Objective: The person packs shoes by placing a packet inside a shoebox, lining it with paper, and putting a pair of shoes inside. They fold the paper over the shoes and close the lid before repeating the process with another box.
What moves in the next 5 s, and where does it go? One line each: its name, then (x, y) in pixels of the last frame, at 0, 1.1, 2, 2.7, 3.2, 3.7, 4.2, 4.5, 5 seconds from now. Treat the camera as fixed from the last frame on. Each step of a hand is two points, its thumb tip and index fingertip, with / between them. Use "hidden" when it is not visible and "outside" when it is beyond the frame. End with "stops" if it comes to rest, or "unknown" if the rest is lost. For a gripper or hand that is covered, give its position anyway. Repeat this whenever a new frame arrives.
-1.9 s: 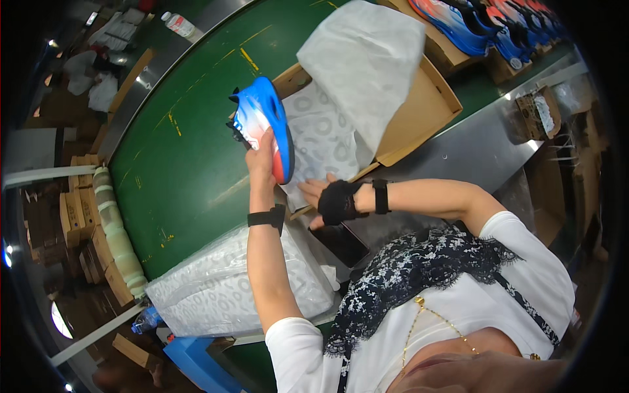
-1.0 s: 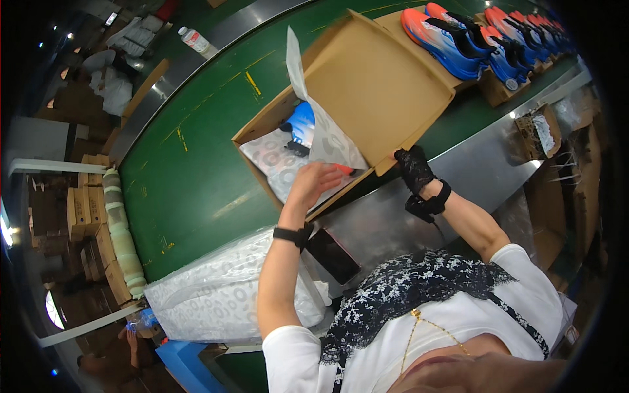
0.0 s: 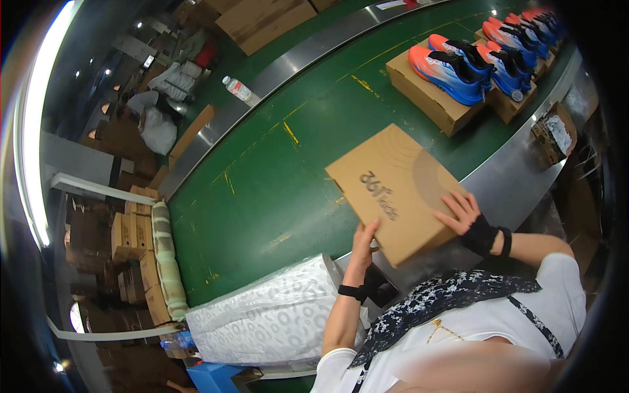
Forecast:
brown 361 kids shoebox: (398, 194) (402, 189) (320, 388) (320, 388) hidden hidden hidden hidden hidden
brown 361 kids shoebox: (432, 93) (432, 93) (432, 93) (404, 106) (388, 139) (376, 168) (354, 178) stops
blue and orange sneaker: (445, 77) (445, 77) (429, 169) (428, 255) stops
blue and orange sneaker: (462, 58) (462, 58) (427, 125) (405, 230) stops
small white packet: hidden hidden hidden hidden hidden hidden (531, 109) (423, 117) (332, 198)
black smartphone: (379, 285) (379, 285) (379, 285) (379, 285) (379, 285) (379, 285) (318, 284) (317, 283) (308, 306)
left hand: (366, 216)/(369, 213) (353, 228)/(355, 215) (323, 267)/(317, 257) (407, 200)/(386, 190) (370, 213)/(362, 223) (353, 227)/(344, 225) (335, 285)/(313, 289) (340, 278)/(321, 280) (352, 280)/(321, 283)
right hand: (453, 220)/(438, 214) (460, 176)/(454, 169) (457, 157)/(457, 150) (401, 152)/(391, 138) (455, 144)/(454, 127) (535, 137)/(536, 134) (536, 112)/(535, 109) (435, 118)/(432, 113) (340, 190)/(347, 179)

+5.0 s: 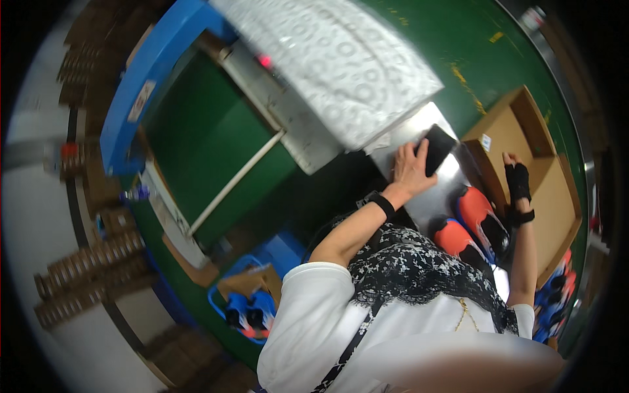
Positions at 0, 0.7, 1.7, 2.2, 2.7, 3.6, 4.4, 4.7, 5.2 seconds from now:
black smartphone: (435, 149) (436, 171) (465, 202) stops
white patterned tissue paper sheet: hidden hidden (371, 75) (524, 135) (557, 153) (534, 152) (542, 200) (560, 219) (548, 228)
left hand: (430, 174)/(421, 140) (420, 181)/(407, 151) (379, 95)/(369, 86) (528, 83)/(515, 72) (558, 193)/(566, 155) (546, 213)/(547, 208) (512, 122)/(517, 90) (549, 162)/(577, 168) (542, 173)/(562, 184)
right hand: (506, 155)/(507, 157) (504, 145)/(502, 135) (486, 193)/(482, 188) (486, 215)/(491, 168) (563, 189)/(558, 184) (565, 191)/(560, 192) (551, 298)/(546, 302) (549, 301)/(542, 303) (537, 315)/(534, 312)

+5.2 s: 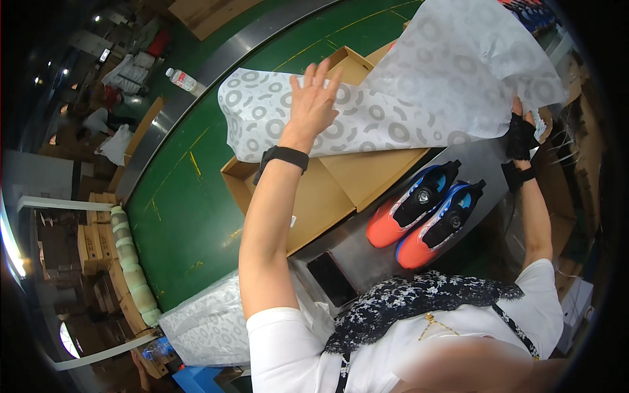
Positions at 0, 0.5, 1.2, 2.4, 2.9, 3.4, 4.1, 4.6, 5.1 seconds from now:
brown 361 kids shoebox: (324, 177) (324, 177) (324, 177) (324, 177) (324, 177) (324, 177) (324, 177) (324, 177) (334, 159)
blue and orange sneaker: (439, 225) (439, 225) (439, 225) (450, 215) (376, 224) hidden hidden hidden hidden
blue and orange sneaker: (413, 203) (413, 203) (413, 203) (413, 203) (413, 203) (413, 203) (426, 207) (302, 176) (325, 164)
white patterned tissue paper sheet: (403, 98) (377, 102) (334, 162) (333, 155) (330, 158) (335, 137) (327, 132) (336, 118) (336, 118)
left hand: (333, 114)/(342, 77) (278, 147)/(276, 144) (219, 250)/(207, 270) (284, 235)/(279, 233) (285, 237)/(282, 235) (331, 228)/(324, 225) (336, 192)/(314, 173) (304, 188)/(301, 181) (295, 197)/(304, 195)
right hand: (517, 100)/(513, 99) (486, 106)/(487, 122) (459, 153)/(467, 143) (471, 206)/(474, 189) (419, 212)/(429, 205) (323, 210)/(324, 201) (436, 216)/(447, 199) (392, 198)/(394, 189) (394, 178)/(391, 161)

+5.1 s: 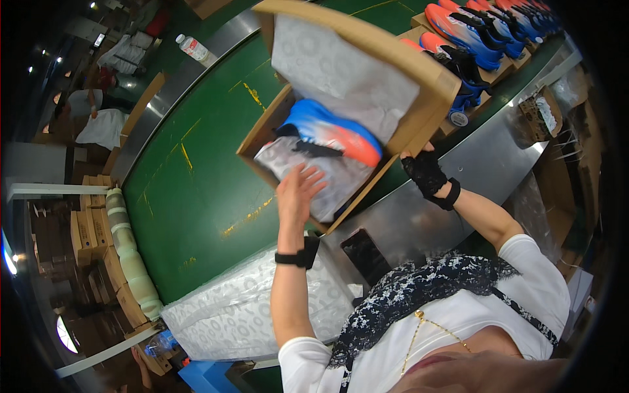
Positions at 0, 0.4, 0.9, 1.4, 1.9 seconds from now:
brown 361 kids shoebox: (344, 123) (328, 151) (325, 170) (204, 317) (262, 367)
pair of blue and orange sneakers: (456, 73) (456, 73) (456, 73) (444, 85) (388, 201)
left hand: (296, 168)/(306, 167) (304, 182)/(306, 181) (259, 215)/(271, 198) (228, 352)/(234, 334) (300, 232)/(294, 221)
right hand: (404, 151)/(401, 133) (398, 168)/(378, 159) (400, 160)/(385, 144) (457, 79)/(458, 54) (417, 206)/(417, 194)

